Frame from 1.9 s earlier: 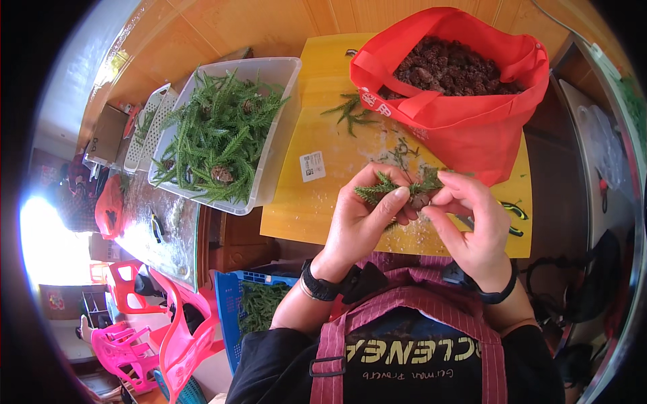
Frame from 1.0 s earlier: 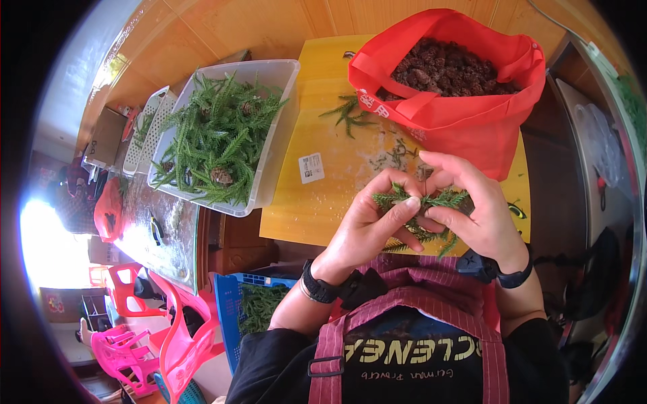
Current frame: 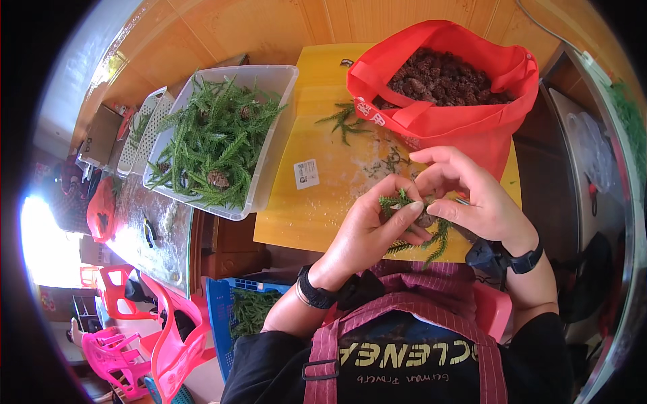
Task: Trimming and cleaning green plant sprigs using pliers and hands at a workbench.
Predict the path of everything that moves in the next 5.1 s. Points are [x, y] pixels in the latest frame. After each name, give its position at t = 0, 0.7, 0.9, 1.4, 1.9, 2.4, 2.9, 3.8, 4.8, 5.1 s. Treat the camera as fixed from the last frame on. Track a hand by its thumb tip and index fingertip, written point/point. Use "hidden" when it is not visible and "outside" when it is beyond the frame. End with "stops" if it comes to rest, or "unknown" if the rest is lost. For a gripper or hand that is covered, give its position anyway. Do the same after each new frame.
green sprig with pine cone: [423, 215] [427, 220] [427, 216] [438, 231] [441, 243] [447, 237] [449, 232] [428, 230] [421, 191] [423, 216]
yellow and black needle-nose pliers: [463, 202] [463, 202] [463, 202] [463, 202] [463, 202] [463, 202] [463, 202] [497, 219] [485, 208] [485, 211]
left hand: [418, 204]/[418, 200] [423, 211]/[423, 203] [424, 204]/[423, 195] [428, 217]/[430, 206] [436, 223]/[438, 214] [444, 222]/[444, 212] [445, 222]/[445, 209] [417, 209]/[416, 201] [423, 194]/[417, 184] [419, 203]/[415, 195]
right hand: [433, 209]/[417, 165] [436, 204]/[440, 194] [436, 202]/[447, 196] [448, 210]/[441, 205] [456, 225]/[452, 217] [461, 222]/[460, 216] [463, 222]/[468, 208] [509, 233]/[514, 223] [490, 235]/[508, 225] [491, 241]/[511, 227]

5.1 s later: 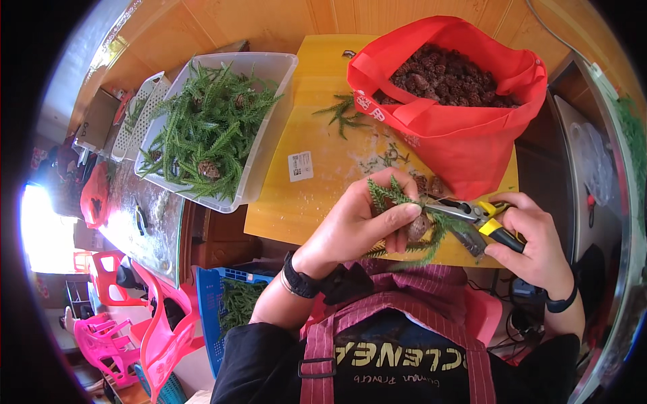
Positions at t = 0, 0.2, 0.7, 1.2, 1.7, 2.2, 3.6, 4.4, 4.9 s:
green sprig with pine cone: [419, 219] [418, 237] [420, 237] [410, 235] [421, 253] [429, 239] [430, 255] [432, 227] [433, 226]
yellow and black needle-nose pliers: [483, 217] [482, 220] [482, 224] [467, 206] [460, 206] [445, 206] stops
left hand: [416, 206]/[412, 197] [416, 216]/[417, 206] [419, 221]/[416, 211] [405, 214]/[404, 209] [424, 234]/[425, 228] [428, 234]/[427, 220] [432, 242]/[433, 231] [427, 229]/[427, 219] [427, 225]/[427, 214]
right hand: [487, 249]/[509, 236] [484, 255]/[510, 236] [479, 256]/[501, 236] [473, 224]/[486, 219] [447, 238]/[444, 220] [455, 227]/[456, 215] [462, 237]/[464, 232] [467, 227]/[470, 221] [462, 226]/[466, 216]

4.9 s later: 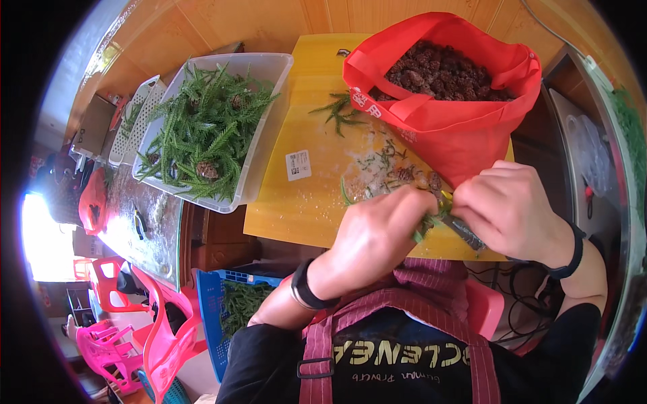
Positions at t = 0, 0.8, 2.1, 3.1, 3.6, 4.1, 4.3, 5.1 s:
green sprig with pine cone: [433, 220] [428, 238] [428, 219] [412, 215] [409, 214] [400, 210] stops
yellow and black needle-nose pliers: [445, 197] [445, 197] [448, 197] [481, 215] [486, 216] [486, 214] [488, 215] [488, 220]
left hand: [427, 219]/[426, 208] [429, 226]/[425, 216] [415, 210]/[412, 200] [411, 217]/[414, 198] [403, 211]/[407, 196] [404, 213]/[406, 199] [406, 215]/[406, 202] [404, 215]/[404, 208]
right hand: [461, 219]/[465, 209] [459, 215]/[463, 204] [461, 222]/[464, 204] [494, 241]/[516, 237] [499, 244]/[518, 236] [500, 236]/[519, 233] [501, 237]/[518, 234] [505, 243]/[526, 237]

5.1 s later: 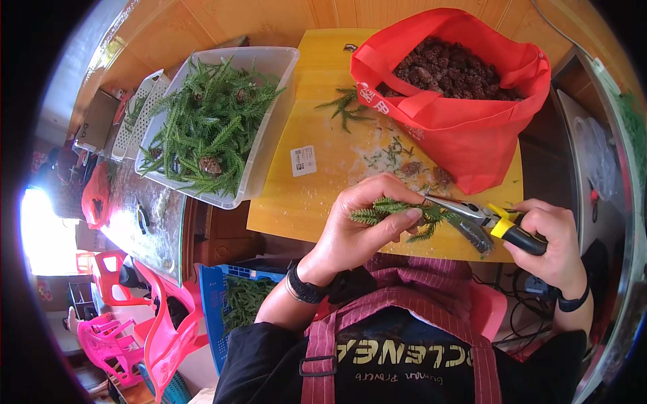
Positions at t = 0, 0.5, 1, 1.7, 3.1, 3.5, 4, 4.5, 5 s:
green sprig with pine cone: [408, 212] [397, 223] [396, 240] [392, 210] [389, 201] [393, 201] [396, 204] [407, 203] [417, 195]
yellow and black needle-nose pliers: [495, 221] [496, 243] [492, 287] [477, 208] [478, 200] [481, 199] [482, 194] [478, 196] [512, 180]
left hand: [411, 215]/[411, 208] [418, 227]/[418, 210] [413, 246]/[416, 231] [405, 205]/[405, 202] [408, 202]/[404, 185] [411, 205]/[408, 192] [418, 213]/[414, 203] [410, 205]/[418, 190] [409, 202]/[405, 177]
right hand: [511, 246]/[533, 240] [518, 258]/[513, 257] [531, 292]/[502, 308] [489, 238]/[504, 228] [489, 226]/[503, 214] [497, 221]/[507, 210] [496, 211]/[510, 201] [493, 216]/[502, 205] [486, 222]/[494, 205]

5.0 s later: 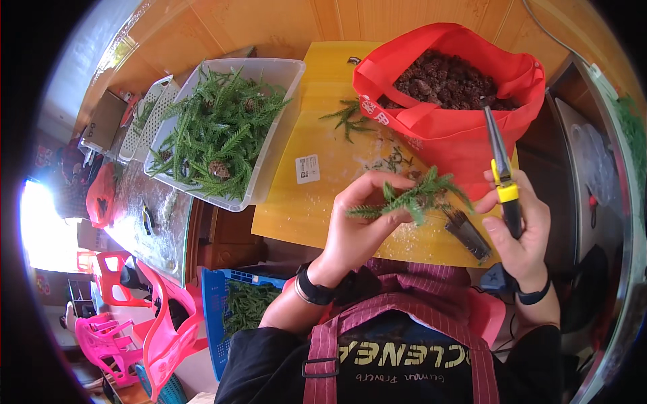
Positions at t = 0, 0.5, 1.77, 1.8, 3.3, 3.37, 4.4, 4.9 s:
green sprig with pine cone: [414, 199] [420, 198] [416, 201] [418, 200] [404, 186] [399, 189] [285, 106] [203, 126]
yellow and black needle-nose pliers: [504, 184] [465, 160] [476, 182] [475, 192] [473, 197] [468, 198] [457, 215] [457, 215]
left hand: [407, 206]/[404, 182] [425, 229]/[410, 199] [396, 206]/[401, 193] [395, 205]/[400, 191] [377, 181]/[375, 170] [373, 185]/[370, 174] [104, 138]/[113, 129] [148, 139]/[141, 136]
right hand: [480, 223]/[488, 208] [441, 204]/[443, 193] [456, 216]/[472, 205] [457, 224]/[472, 213] [479, 218]/[493, 212] [475, 219]/[491, 213] [302, 115]/[275, 72] [325, 120]/[300, 63]

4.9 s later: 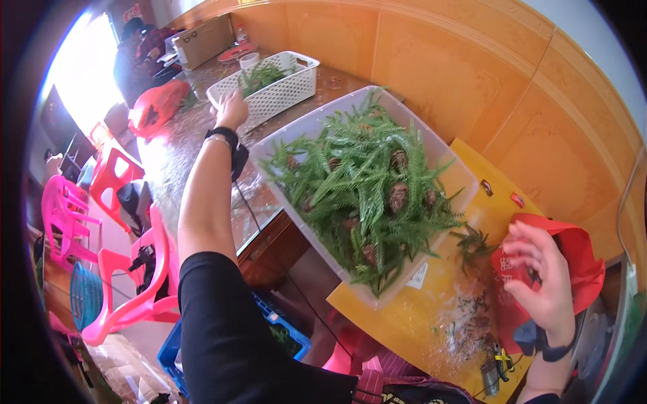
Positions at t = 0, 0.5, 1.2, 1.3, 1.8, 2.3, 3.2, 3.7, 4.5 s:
white perforated basket: [267, 91] [258, 112] [251, 120] stops
green sprig with pine cone: hidden hidden [221, 88] [213, 90] [437, 293] [474, 324] [513, 311] [523, 316] [515, 333]
left hand: [251, 101]/[246, 92] [229, 113]/[226, 113] [212, 95]/[211, 97] [212, 111]/[208, 100] [406, 307]/[413, 262] [455, 315]/[462, 297] [497, 310]/[506, 281] [512, 319]/[525, 285] [516, 315]/[517, 292]
right hand: [507, 284]/[521, 224] [514, 307]/[521, 260] [498, 338]/[502, 302] [492, 344]/[496, 312] [469, 343]/[487, 307] [493, 328]/[504, 329] [520, 306]/[490, 297] [524, 298]/[497, 296] [537, 322]/[548, 312]

